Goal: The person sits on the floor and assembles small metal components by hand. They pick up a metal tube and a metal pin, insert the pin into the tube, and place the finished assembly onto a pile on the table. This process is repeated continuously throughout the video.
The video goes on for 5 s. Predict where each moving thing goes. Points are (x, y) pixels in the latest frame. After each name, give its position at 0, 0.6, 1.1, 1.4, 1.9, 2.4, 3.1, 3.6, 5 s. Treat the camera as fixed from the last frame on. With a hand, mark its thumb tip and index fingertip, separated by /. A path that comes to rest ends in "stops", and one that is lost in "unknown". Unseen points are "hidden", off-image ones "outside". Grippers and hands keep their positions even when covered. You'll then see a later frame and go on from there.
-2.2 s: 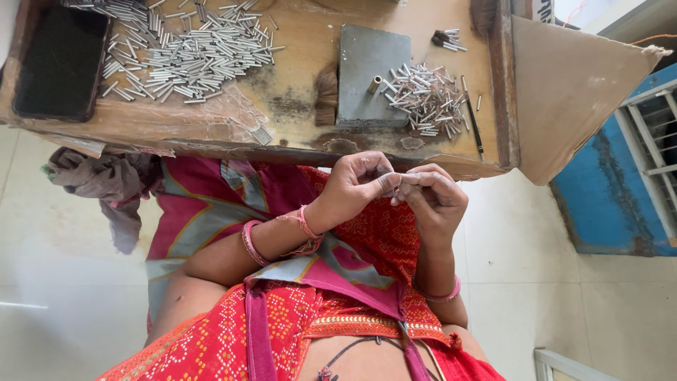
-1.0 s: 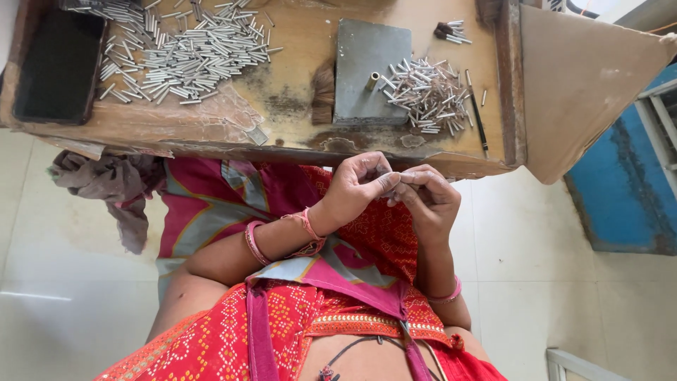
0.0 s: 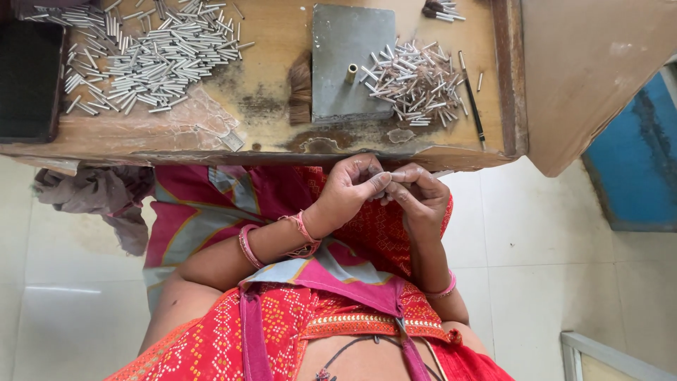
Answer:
small silver metal tube: (391, 176) (396, 178) (395, 180) (391, 183) (392, 185) (361, 171) hidden hidden hidden
thick bundle of brown bristles: (300, 90) (300, 90) (300, 90) (300, 90) (300, 90) (300, 90) (316, 55) (297, 74) (305, 90)
left hand: (387, 176)/(380, 186) (389, 180)/(382, 177) (387, 181)/(378, 185) (383, 185)/(373, 184) (386, 189)/(374, 192) (361, 162)/(348, 163) (326, 61)/(316, 49) (307, 69)/(304, 66) (328, 131)/(325, 127)
right hand: (393, 182)/(394, 178) (399, 184)/(403, 170) (403, 181)/(404, 174) (393, 186)/(398, 178) (397, 185)/(401, 180) (366, 173)/(369, 156) (366, 96)/(364, 91) (317, 104)/(315, 91) (346, 131)/(347, 130)

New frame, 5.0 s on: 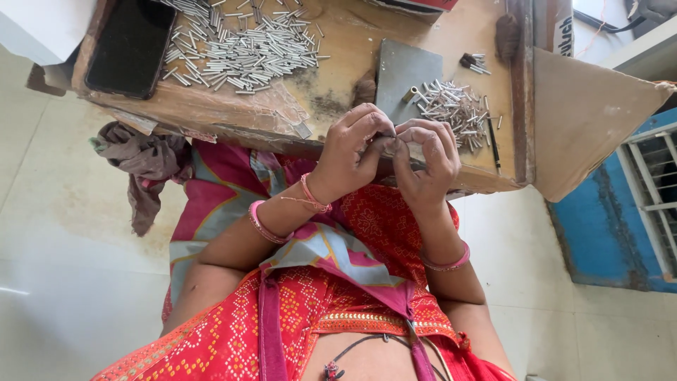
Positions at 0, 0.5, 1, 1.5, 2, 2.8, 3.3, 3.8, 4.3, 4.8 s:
small silver metal tube: hidden hidden hidden hidden (414, 142) (430, 161) (422, 173) (420, 175) (420, 186) (417, 186)
small tuft of brown bristles: (389, 138) (353, 110) (381, 125) (396, 139) (411, 152) (420, 175) (422, 180) (422, 180) (420, 188) hidden
left hand: (384, 137)/(387, 131) (344, 109)/(340, 106) (380, 127)/(377, 126) (327, 75)/(332, 65) (406, 145)/(415, 138) (414, 175)/(426, 166) (417, 175)/(407, 169) (415, 177)/(405, 172) (415, 189)/(409, 184) (413, 190)/(405, 185)
right hand: (400, 140)/(405, 137) (367, 136)/(368, 124) (386, 132)/(388, 124) (391, 135)/(396, 131) (427, 143)/(421, 143) (430, 174)/(429, 165) (437, 176)/(437, 172) (426, 181)/(431, 174) (426, 187)/(430, 181) (421, 192)/(424, 188)

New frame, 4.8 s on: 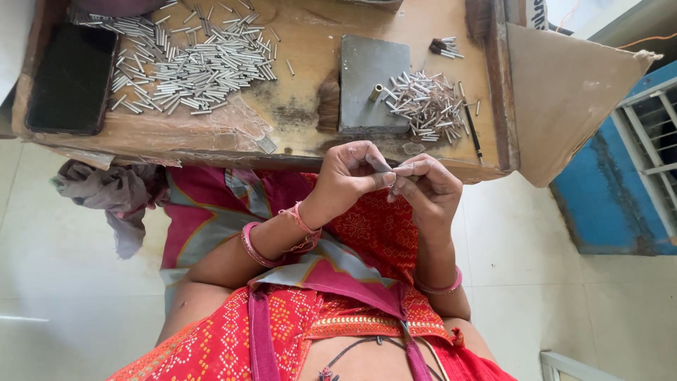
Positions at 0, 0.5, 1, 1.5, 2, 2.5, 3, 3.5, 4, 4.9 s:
left hand: (390, 176)/(381, 172) (386, 172)/(378, 173) (389, 175)/(383, 175) (390, 177)/(384, 181) (388, 177)/(381, 180) (389, 178)/(380, 181) (391, 180)/(383, 181) (394, 183)/(388, 185) (394, 184)/(385, 185) (385, 168)/(387, 157)
right hand: (398, 177)/(401, 173) (391, 179)/(394, 174) (391, 179)/(397, 178) (392, 180)/(396, 177) (390, 180)/(393, 179) (391, 181)/(395, 178) (394, 184)/(397, 183) (400, 183)/(404, 176) (403, 184)/(410, 169) (400, 175)/(415, 152)

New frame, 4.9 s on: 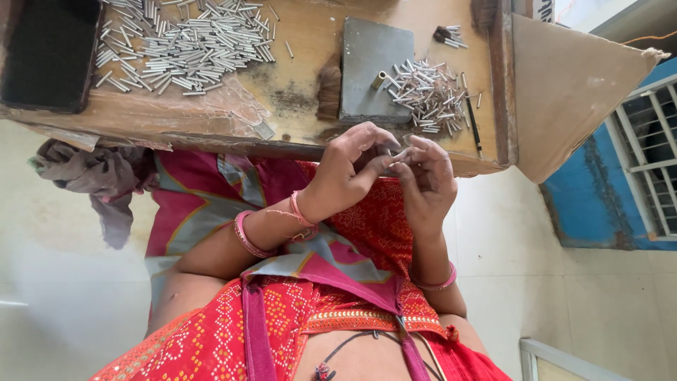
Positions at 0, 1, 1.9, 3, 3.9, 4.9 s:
small silver metal tube: (400, 156) (404, 160) (394, 162) (351, 150) (365, 154) (365, 155)
small tuft of brown bristles: (394, 158) (398, 160) (389, 164) (348, 150) hidden hidden
left hand: (385, 156)/(388, 144) (393, 169)/(395, 167) (380, 167)/(382, 158) (340, 154)/(338, 147) (357, 159)/(356, 151) (359, 159)/(357, 154)
right hand: (398, 163)/(415, 140) (405, 164)/(410, 163) (403, 161)/(403, 157) (365, 148)/(368, 138) (364, 157)/(367, 147) (362, 159)/(365, 149)

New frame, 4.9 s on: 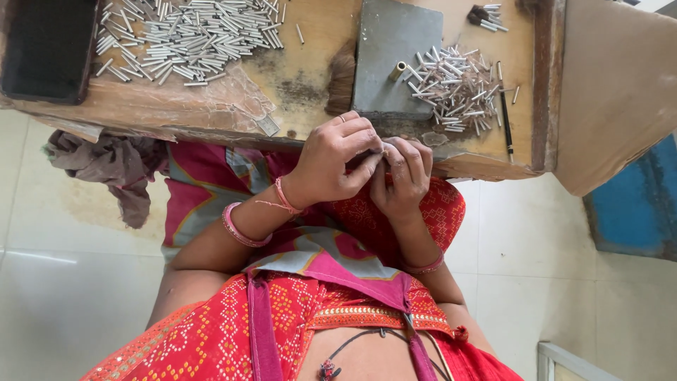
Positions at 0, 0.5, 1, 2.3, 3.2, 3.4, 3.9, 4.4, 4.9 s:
small silver metal tube: (383, 151) hidden hidden (409, 145) (412, 156) (411, 156) (423, 147) hidden hidden
small tuft of brown bristles: hidden hidden hidden (405, 146) (408, 155) (411, 153) (419, 147) hidden hidden
left hand: (376, 156)/(374, 151) (379, 158)/(377, 152) (378, 159)/(380, 151) (399, 147)/(418, 112) (402, 160)/(393, 152) (405, 156)/(391, 153) (417, 150)/(406, 147) (334, 110)/(335, 86) (327, 99)/(327, 87)
right hand: (380, 154)/(384, 143) (381, 154)/(384, 143) (378, 159)/(383, 144) (412, 148)/(417, 143) (414, 158)/(420, 151) (412, 159)/(419, 153) (423, 150)/(431, 146) (427, 87)/(428, 87) (360, 91)/(359, 80)

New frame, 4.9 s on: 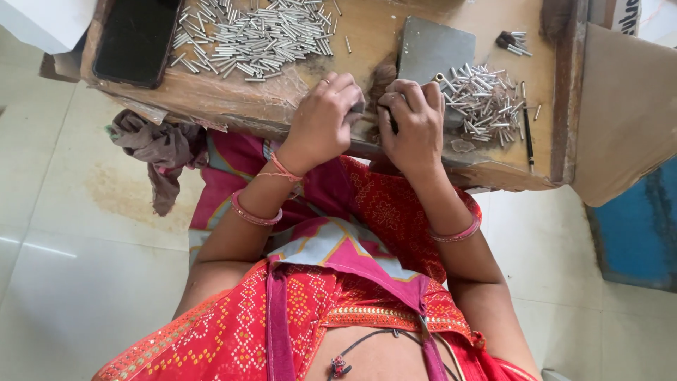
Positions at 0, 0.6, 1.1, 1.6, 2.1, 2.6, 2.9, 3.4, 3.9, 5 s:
thick bundle of brown bristles: (383, 85) (383, 85) (383, 85) (383, 85) (385, 78) (392, 78) (386, 80) (383, 77) (386, 59) (391, 66)
left hand: (353, 116)/(355, 105) (365, 94)/(363, 89) (374, 76)/(389, 69) (376, 102)/(377, 65) (371, 74)/(397, 55) (378, 91)/(386, 78) (381, 96)/(380, 81) (386, 91)/(382, 78) (396, 53)/(390, 37) (425, 76)/(406, 30)
right hand: (383, 111)/(383, 102) (397, 115)/(401, 111) (396, 116)/(391, 107) (392, 120)/(392, 108) (389, 107)/(390, 96) (394, 100)/(392, 89) (391, 97)/(393, 89) (416, 95)/(419, 91) (395, 151)/(396, 140) (415, 141)/(415, 138)

